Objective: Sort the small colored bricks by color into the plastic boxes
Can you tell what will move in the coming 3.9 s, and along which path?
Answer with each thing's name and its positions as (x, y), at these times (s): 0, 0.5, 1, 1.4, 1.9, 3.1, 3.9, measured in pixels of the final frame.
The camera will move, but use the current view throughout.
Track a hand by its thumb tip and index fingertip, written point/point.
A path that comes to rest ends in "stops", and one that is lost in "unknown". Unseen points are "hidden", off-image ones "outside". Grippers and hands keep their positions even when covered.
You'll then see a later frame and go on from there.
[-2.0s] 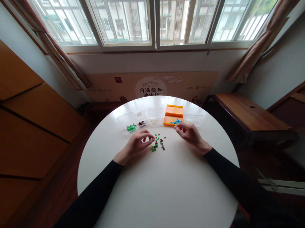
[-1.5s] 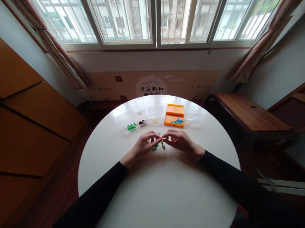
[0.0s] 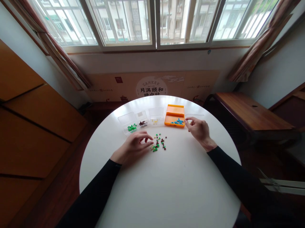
small cream brick: hidden hidden hidden hidden hidden (153, 142) (161, 143)
left hand: (153, 143)/(153, 142) (151, 150)/(153, 146) (151, 147)/(152, 146) (151, 146)/(152, 145) (153, 144)/(153, 143) (153, 144)/(151, 144) (161, 143)/(159, 146)
right hand: (186, 121)/(185, 121) (191, 122)/(190, 120) (179, 127)/(177, 126) (171, 138)/(166, 139) (166, 143)/(163, 142) (167, 142)/(165, 143) (164, 146)/(162, 145)

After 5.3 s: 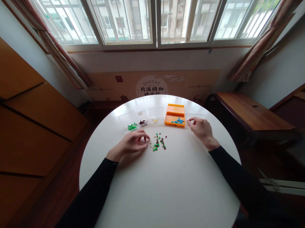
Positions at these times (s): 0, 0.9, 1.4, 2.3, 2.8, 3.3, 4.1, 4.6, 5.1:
small cream brick: (151, 143) (158, 136) (162, 138) (163, 139) (179, 122) (189, 120) hidden hidden hidden
small cream brick: hidden hidden hidden hidden (151, 147) (151, 147) (151, 146) (151, 133) (152, 120)
left hand: (147, 144)/(150, 142) (159, 137)/(158, 137) (163, 140)/(162, 140) (164, 141)/(164, 140) (154, 137)/(154, 137) (149, 140)/(150, 140) (152, 147)/(151, 148) (150, 133)/(150, 135) (151, 120)/(150, 122)
right hand: (188, 121)/(189, 122) (168, 136)/(166, 133) (163, 141)/(163, 141) (165, 141)/(164, 141) (180, 123)/(180, 123) (190, 120)/(190, 121) (181, 124)/(181, 125) (171, 135)/(171, 136) (171, 135)/(170, 136)

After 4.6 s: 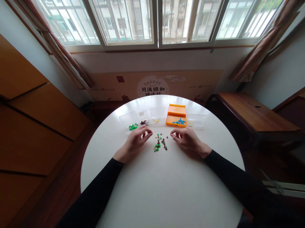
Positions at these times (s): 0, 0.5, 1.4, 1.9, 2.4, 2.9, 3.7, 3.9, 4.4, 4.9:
small cream brick: (152, 134) (153, 120) (166, 129) (165, 135) (165, 137) (191, 120) hidden hidden hidden hidden
small cream brick: hidden hidden hidden hidden hidden hidden (159, 133) (162, 133) (165, 135) (166, 136)
left hand: (151, 133)/(151, 135) (152, 121)/(151, 123) (166, 128)/(165, 128) (167, 136)/(163, 136) (167, 138)/(164, 138) (153, 137)/(153, 137) (159, 133)/(159, 135) (162, 134)/(162, 136) (165, 136)/(166, 138) (165, 137)/(165, 136)
right hand: (173, 136)/(172, 137) (172, 135)/(171, 136) (173, 133)/(173, 131) (168, 138)/(166, 137) (168, 139)/(167, 139) (192, 120)/(193, 120) (178, 127)/(176, 128) (167, 137)/(167, 136) stops

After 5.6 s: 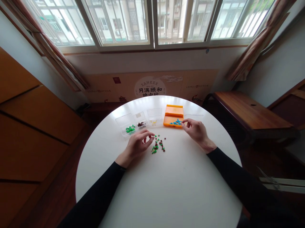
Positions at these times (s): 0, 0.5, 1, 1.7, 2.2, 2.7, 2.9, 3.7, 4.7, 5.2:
left hand: (153, 137)/(154, 137) (153, 139)/(155, 141) (154, 141)/(157, 142) (154, 141)/(155, 143) (153, 142)/(154, 143) (155, 140)/(154, 142) (156, 141)/(154, 142) (155, 142)/(155, 142) (160, 139)/(159, 141) (161, 139)/(161, 141)
right hand: (182, 124)/(182, 124) (188, 123)/(189, 123) (175, 129)/(175, 130) (175, 130)/(175, 130) (175, 130)/(174, 131) (173, 132)/(172, 132) (173, 133)/(172, 132) (172, 134)/(171, 134) (163, 144)/(162, 141) (164, 141)/(163, 141)

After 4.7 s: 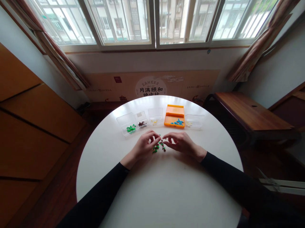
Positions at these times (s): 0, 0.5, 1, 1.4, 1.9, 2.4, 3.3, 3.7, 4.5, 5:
small cream brick: (161, 139) (163, 139) (186, 120) (191, 120) hidden hidden hidden hidden hidden hidden
small cream brick: hidden hidden hidden hidden hidden (154, 150) (162, 139) (163, 140) (169, 133) (189, 122)
left hand: (161, 139)/(160, 141) (162, 139)/(162, 141) (154, 136)/(154, 138) (152, 135)/(152, 137) (153, 145)/(152, 147) (153, 151)/(153, 151) (163, 140)/(162, 142) (163, 140)/(163, 142) (158, 140)/(160, 141) (157, 140)/(157, 142)
right hand: (164, 144)/(163, 141) (165, 141)/(164, 141) (185, 119)/(186, 122) (191, 120)/(193, 123) (182, 125)/(184, 128) (173, 135)/(174, 138) (164, 145)/(164, 142) (165, 142)/(165, 142) (171, 134)/(170, 134) (190, 121)/(191, 122)

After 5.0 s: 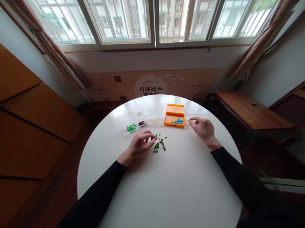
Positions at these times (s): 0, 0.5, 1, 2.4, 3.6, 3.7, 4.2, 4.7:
small cream brick: hidden hidden (155, 146) (163, 140) (174, 128) (182, 123) (187, 121) hidden
left hand: (156, 139)/(157, 141) (156, 139)/(156, 141) (155, 147)/(156, 147) (163, 142)/(163, 141) (154, 139)/(157, 139) (154, 139)/(156, 139) (153, 139)/(156, 139) (155, 147)/(156, 147)
right hand: (190, 120)/(191, 121) (190, 118)/(191, 120) (173, 136)/(171, 138) (164, 142)/(165, 141) (176, 129)/(175, 129) (182, 124)/(182, 124) (188, 121)/(188, 121) (167, 145)/(164, 142)

